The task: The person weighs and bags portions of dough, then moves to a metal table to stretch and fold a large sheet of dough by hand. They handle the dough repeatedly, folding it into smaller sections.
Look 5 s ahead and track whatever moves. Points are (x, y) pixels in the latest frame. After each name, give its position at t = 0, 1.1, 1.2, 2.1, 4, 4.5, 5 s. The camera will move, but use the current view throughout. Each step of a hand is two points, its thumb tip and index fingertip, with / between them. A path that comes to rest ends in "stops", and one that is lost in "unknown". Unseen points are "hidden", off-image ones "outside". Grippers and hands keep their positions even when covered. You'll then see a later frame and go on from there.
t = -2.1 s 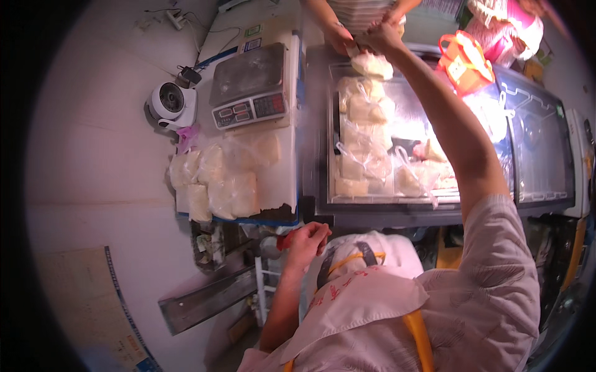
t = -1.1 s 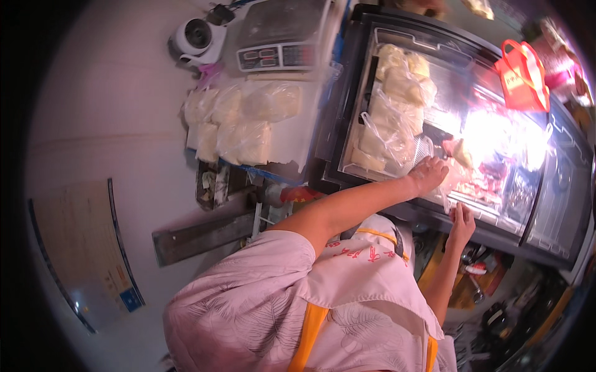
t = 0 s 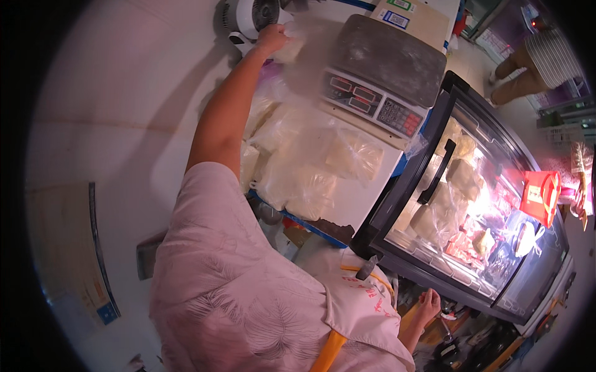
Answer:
clear plastic bag of dough with loose handles: (288, 47) (319, 56) (319, 56) hidden hidden hidden hidden
left hand: (295, 39)/(284, 39) (395, 182)/(383, 185) (404, 210)/(389, 211) (450, 269)/(452, 264) unknown
right hand: (432, 290)/(429, 290) (415, 301)/(418, 305) (412, 304)/(415, 306) (373, 328)/(372, 329) (294, 338)/(292, 336) (267, 344)/(265, 341) (246, 359)/(246, 359)

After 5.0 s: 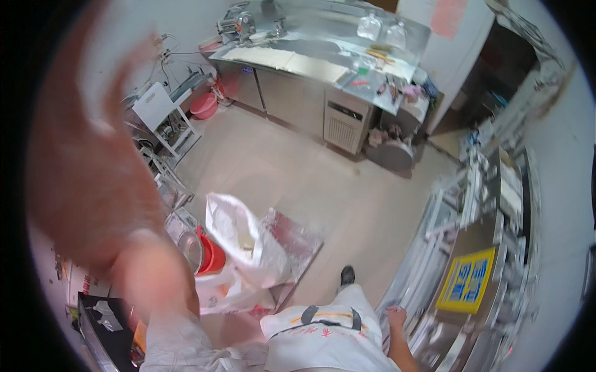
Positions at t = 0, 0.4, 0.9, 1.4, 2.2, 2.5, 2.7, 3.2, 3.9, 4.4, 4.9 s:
long dough sheet: (289, 62) (289, 62) (289, 62) (289, 62) (299, 82) (300, 81) (299, 82) (299, 85) (296, 80) stops
left hand: (144, 267)/(95, 111) (289, 207)/(288, 208) (313, 79)/(322, 84) (330, 73)/(333, 71) (330, 71)/(333, 70) (334, 74)/(338, 73) (332, 73)/(336, 73) (329, 58)/(333, 60) (333, 69)/(336, 71) stops
right hand: (390, 311)/(389, 308) (374, 167)/(376, 171) (315, 85)/(316, 86) (328, 87)/(332, 87) (324, 77)/(327, 77) (327, 82)/(330, 80) (325, 81)/(329, 79) (320, 70)/(325, 70) (324, 78)/(331, 78) (325, 81)/(330, 81) (321, 78)/(327, 76)

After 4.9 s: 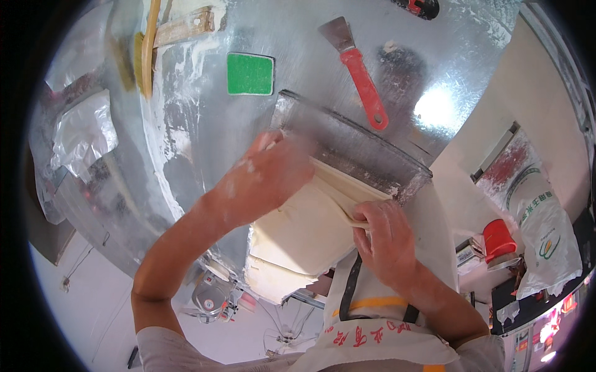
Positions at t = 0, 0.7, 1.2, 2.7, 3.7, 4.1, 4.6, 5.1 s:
long dough sheet: (303, 223) (319, 209) (287, 252) (275, 271) (273, 277) stops
left hand: (292, 184)/(306, 170) (272, 174)/(254, 150) (337, 206)/(304, 196) (298, 264)/(289, 267) (265, 292)/(263, 292) (267, 283)/(263, 283) (270, 278)/(264, 279) (270, 277)/(264, 278)
right hand: (360, 229)/(354, 217) (379, 202)/(363, 182) (327, 191)/(305, 164) (270, 252)/(270, 246) (270, 274)/(263, 271) (266, 276)/(259, 276) stops

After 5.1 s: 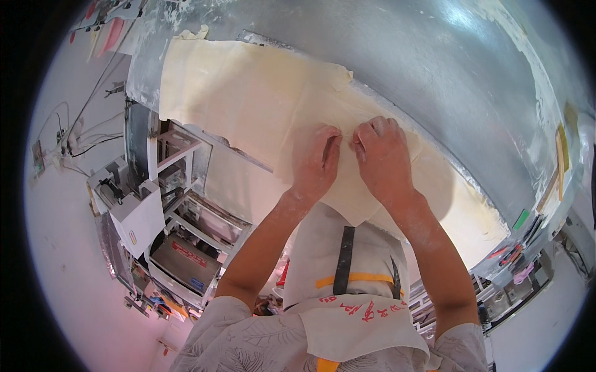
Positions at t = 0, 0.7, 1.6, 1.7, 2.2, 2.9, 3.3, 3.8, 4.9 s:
long dough sheet: (341, 153) (340, 150) (325, 135) (323, 131) (328, 133) (342, 139) (353, 145) (345, 126) (282, 112)
left hand: (336, 140)/(338, 133) (339, 142)/(340, 133) (337, 140)/(338, 129) (338, 140)/(338, 129) (338, 141)/(341, 117) (339, 129)/(332, 95) (341, 123)/(325, 86) (340, 128)/(327, 92) (276, 161)/(275, 150)
right hand: (357, 142)/(362, 138) (362, 141)/(359, 137) (357, 134)/(357, 120) (359, 136)/(358, 124) (385, 107)/(383, 99) (367, 104)/(374, 100) (414, 119)/(415, 113) outside outside

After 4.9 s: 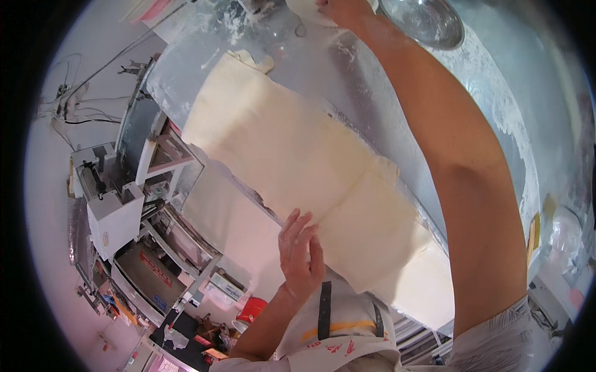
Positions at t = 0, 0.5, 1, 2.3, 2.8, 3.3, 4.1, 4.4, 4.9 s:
long dough sheet: (326, 191) (339, 196) (379, 230) (374, 237) (394, 261) (411, 265) (401, 257) (412, 266) (417, 273)
left hand: (312, 236)/(316, 227) (325, 230)/(330, 223) (320, 227)/(328, 212) (327, 208)/(321, 201) (398, 318)/(409, 312) (402, 279)/(405, 276) (371, 232)/(369, 229) (390, 250)/(382, 248) (438, 291)/(438, 286)
right hand: (320, 1)/(324, 2) (394, 190)/(388, 181) (336, 206)/(365, 176) (359, 237)/(360, 229) (423, 287)/(416, 283) (420, 283)/(420, 282) (356, 286)/(362, 279) (368, 289)/(374, 285) (425, 306)/(424, 303)

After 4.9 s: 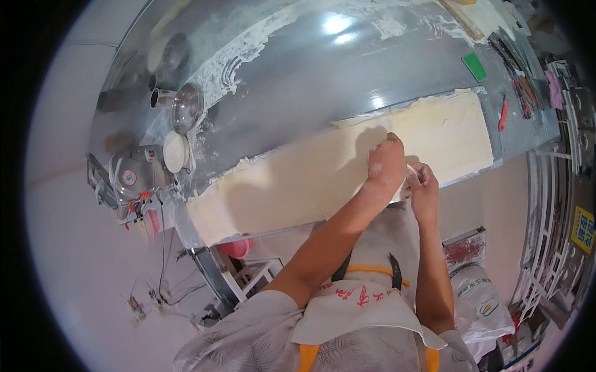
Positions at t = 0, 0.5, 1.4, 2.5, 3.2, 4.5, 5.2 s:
long dough sheet: (345, 167) (348, 168) (367, 162) (387, 157) (389, 150) (397, 155) (347, 166)
left hand: (394, 149)/(392, 147) (317, 180)/(305, 192) (462, 144)/(453, 153) (464, 126)/(465, 120) (459, 116)/(464, 106) (471, 105)/(472, 98) (468, 157)/(461, 130)
right hand: (411, 171)/(409, 170) (397, 183)/(406, 179) (450, 175)/(451, 161) (482, 160)/(478, 156) (477, 165)/(486, 160) (487, 160)/(489, 159) (489, 148)/(489, 137)

